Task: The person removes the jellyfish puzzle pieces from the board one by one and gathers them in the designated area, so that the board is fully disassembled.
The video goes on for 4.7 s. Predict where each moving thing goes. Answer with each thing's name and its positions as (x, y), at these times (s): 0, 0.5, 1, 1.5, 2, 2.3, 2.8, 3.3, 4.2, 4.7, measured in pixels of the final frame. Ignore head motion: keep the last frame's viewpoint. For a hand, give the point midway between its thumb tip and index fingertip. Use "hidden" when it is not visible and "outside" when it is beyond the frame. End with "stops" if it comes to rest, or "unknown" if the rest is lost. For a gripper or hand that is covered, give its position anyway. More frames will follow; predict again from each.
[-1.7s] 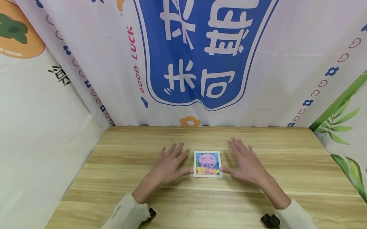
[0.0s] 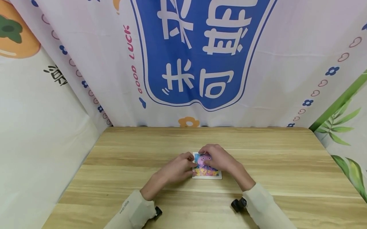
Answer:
blue and pink corner puzzle piece: (198, 158) (199, 159) (199, 159) (199, 160) (200, 159) (199, 159) (199, 158) (206, 158) (223, 160) (226, 160)
right hand: (195, 158) (196, 159) (195, 157) (195, 158) (194, 155) (194, 155) (195, 153) (200, 153) (217, 155) (221, 155)

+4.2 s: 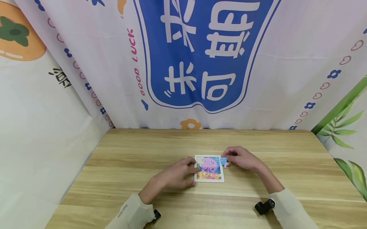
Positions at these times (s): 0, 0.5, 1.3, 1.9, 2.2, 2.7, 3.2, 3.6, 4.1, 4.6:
right hand: (219, 157) (223, 157) (223, 153) (223, 152) (223, 152) (223, 154) (220, 154) (209, 157) (204, 160) (203, 161)

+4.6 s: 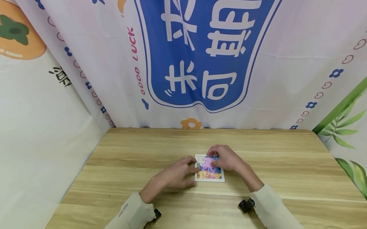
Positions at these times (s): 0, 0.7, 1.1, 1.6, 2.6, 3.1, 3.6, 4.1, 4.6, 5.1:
pink jellyfish face puzzle piece: (209, 160) (208, 160) (208, 160) (209, 160) (208, 161) (210, 162) (217, 161) (227, 160) (236, 160) (241, 158)
right hand: (204, 160) (203, 160) (203, 160) (203, 161) (205, 160) (206, 158) (213, 157) (222, 157) (232, 157) (235, 156)

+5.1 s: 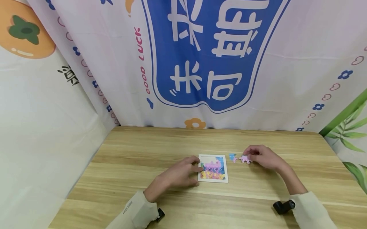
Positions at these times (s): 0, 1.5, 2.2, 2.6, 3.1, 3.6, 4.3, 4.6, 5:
right hand: (240, 157) (239, 154) (239, 156) (239, 156) (227, 157) (218, 159) (214, 161) stops

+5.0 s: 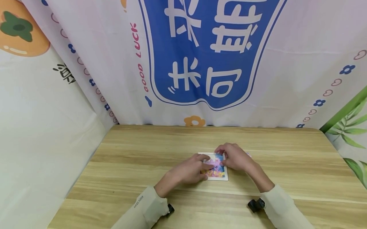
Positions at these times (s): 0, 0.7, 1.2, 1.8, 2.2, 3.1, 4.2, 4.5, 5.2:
blue corner puzzle piece with pink tab: (220, 158) (219, 158) (219, 158) (220, 158) (229, 158) (256, 158) (259, 160) (259, 159) (258, 157)
right hand: (212, 158) (214, 156) (215, 155) (215, 153) (223, 153) (250, 154) (252, 157) (253, 155) (252, 154)

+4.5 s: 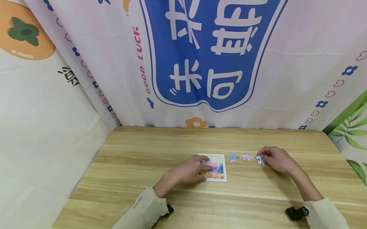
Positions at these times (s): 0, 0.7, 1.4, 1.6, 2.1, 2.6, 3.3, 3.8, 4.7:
right hand: (254, 157) (254, 155) (253, 157) (251, 156) (237, 156) (221, 158) (199, 164) (199, 165) (201, 161)

